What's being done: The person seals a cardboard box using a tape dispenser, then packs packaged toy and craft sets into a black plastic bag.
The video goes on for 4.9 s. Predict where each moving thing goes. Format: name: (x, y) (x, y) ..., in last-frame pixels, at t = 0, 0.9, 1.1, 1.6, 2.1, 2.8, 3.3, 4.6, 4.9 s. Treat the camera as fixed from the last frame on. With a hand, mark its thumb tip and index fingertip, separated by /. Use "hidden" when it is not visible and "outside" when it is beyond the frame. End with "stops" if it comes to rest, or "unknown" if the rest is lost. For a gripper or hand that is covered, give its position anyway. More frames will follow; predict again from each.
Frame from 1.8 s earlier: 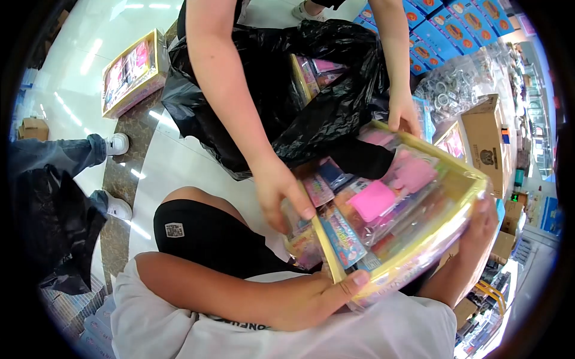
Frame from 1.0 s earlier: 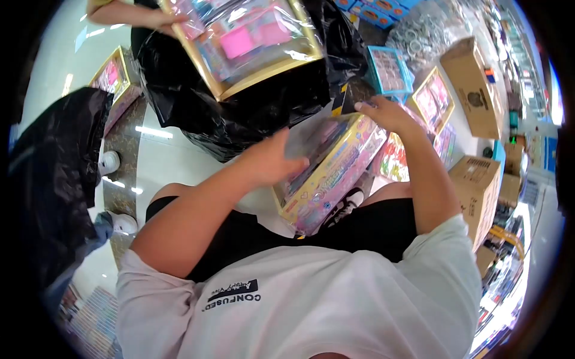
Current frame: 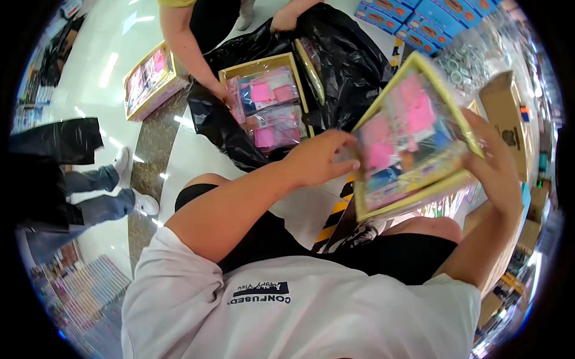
yellow box of pink craft sets: (413, 139) (417, 133) (369, 115) (325, 85) (318, 61) (338, 48) stops
yellow box of pink craft sets: (469, 134) (469, 134) (469, 134) (469, 134) (469, 134) (469, 134) (469, 134) (490, 143) (515, 160)
black plastic bag: (310, 90) (310, 90) (310, 90) (310, 90) (310, 90) (269, 119) (323, 81) (316, 74) (316, 74)
pink box of colourful toys: (422, 185) (422, 185) (422, 185) (422, 185) (422, 185) (422, 185) (422, 185) (441, 184) (434, 180)
left hand: (357, 168)/(351, 142) (363, 161)/(338, 73) (311, 87)/(301, 71) (259, 62)/(277, 73) (255, 65)/(266, 70) (293, 161)/(284, 131) (313, 165)/(295, 154) (441, 188)/(447, 165) (468, 128)/(454, 124)

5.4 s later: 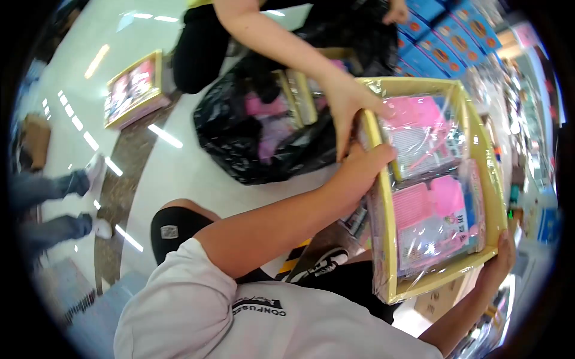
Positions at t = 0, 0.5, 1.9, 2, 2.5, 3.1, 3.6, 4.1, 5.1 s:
yellow box of pink craft sets: (431, 184) (261, 56) (266, 119) stops
yellow box of pink craft sets: (137, 88) (137, 88) (147, 124) (145, 124) (161, 132) (153, 131) (94, 148) (78, 79) (301, 136)
black plastic bag: (287, 121) (287, 121) (283, 154) (276, 155) (256, 157) (279, 168) (293, 153) (286, 138) (370, 61)
left hand: (392, 150)/(390, 145) (169, 52)/(194, 54) (158, 164)/(149, 170) (156, 170)/(150, 179) (157, 171)/(163, 169) (137, 166)/(150, 159) (78, 227)/(88, 200) (36, 257)/(44, 175) (242, 213)/(247, 181)
right hand: (508, 231)/(502, 224) (343, 101)/(344, 86) (232, 221)/(233, 219) (233, 222)/(234, 206) (244, 213)/(251, 201) (233, 223)/(234, 208) (214, 215)/(203, 201) (164, 224)/(145, 204) (407, 120)/(420, 104)

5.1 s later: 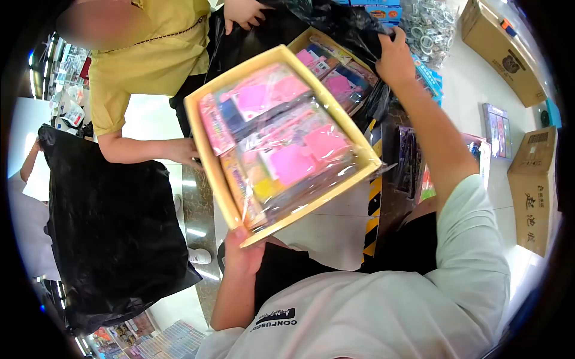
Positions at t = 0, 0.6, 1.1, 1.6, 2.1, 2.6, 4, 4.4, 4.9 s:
yellow box of pink craft sets: (279, 144) (304, 76) (318, 68) (310, 61) stops
black plastic bag: (310, 36) (293, 133) (316, 125) (319, 136) (282, 156) (256, 176) (160, 200) (174, 180) (183, 200)
pink box of colourful toys: (440, 171) (440, 171) (440, 171) (453, 171) (451, 160) (457, 154) (178, 176) (211, 149) (210, 153)
left hand: (240, 226)/(250, 201) (294, 106)/(303, 106) (329, 103)/(330, 109) (331, 175)/(319, 161) (287, 222)/(267, 213) (258, 221)/(244, 220) (207, 239)/(196, 237) (205, 232)/(198, 231) (212, 244)/(194, 242)
right hand: (380, 58)/(378, 35) (410, 71)/(387, 37) (460, 121)/(466, 104) (481, 174)/(473, 180) (489, 174)/(480, 174) (482, 171)/(481, 174) (179, 157)/(180, 129) (227, 181)/(230, 157) (183, 132)/(192, 97)

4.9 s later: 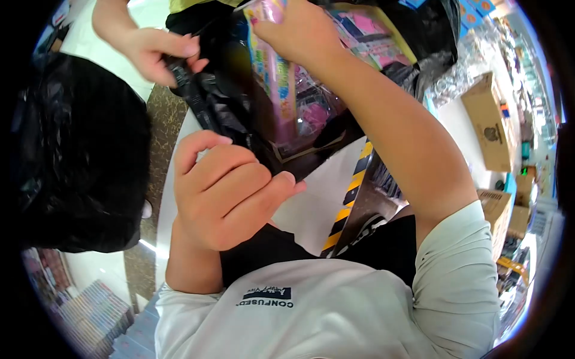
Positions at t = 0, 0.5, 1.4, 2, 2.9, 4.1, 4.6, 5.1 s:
black plastic bag: (287, 103) (333, 107) (291, 125) (295, 122) (310, 109) (369, 105) stops
pink box of colourful toys: (270, 72) (246, 73) (251, 84) (247, 99) (295, 112) (295, 112) hidden hidden
pink box of colourful toys: (431, 173) (431, 173) (431, 173) (431, 173) (431, 173) (423, 175) (422, 177) (417, 176)
left hand: (295, 189)/(285, 180) (276, 130)/(249, 118) (197, 97)/(204, 90) (209, 99)/(211, 96) (182, 91)/(182, 97) (424, 190)/(427, 171) (407, 175)/(392, 165) (402, 154)/(397, 157)
right hand: (262, 27)/(294, 3) (253, 105)/(269, 74) (265, 122)/(275, 87) (261, 139)/(265, 109) (475, 134)/(476, 128) (438, 192)/(428, 193) (441, 192)/(433, 187) (439, 190)/(425, 186)

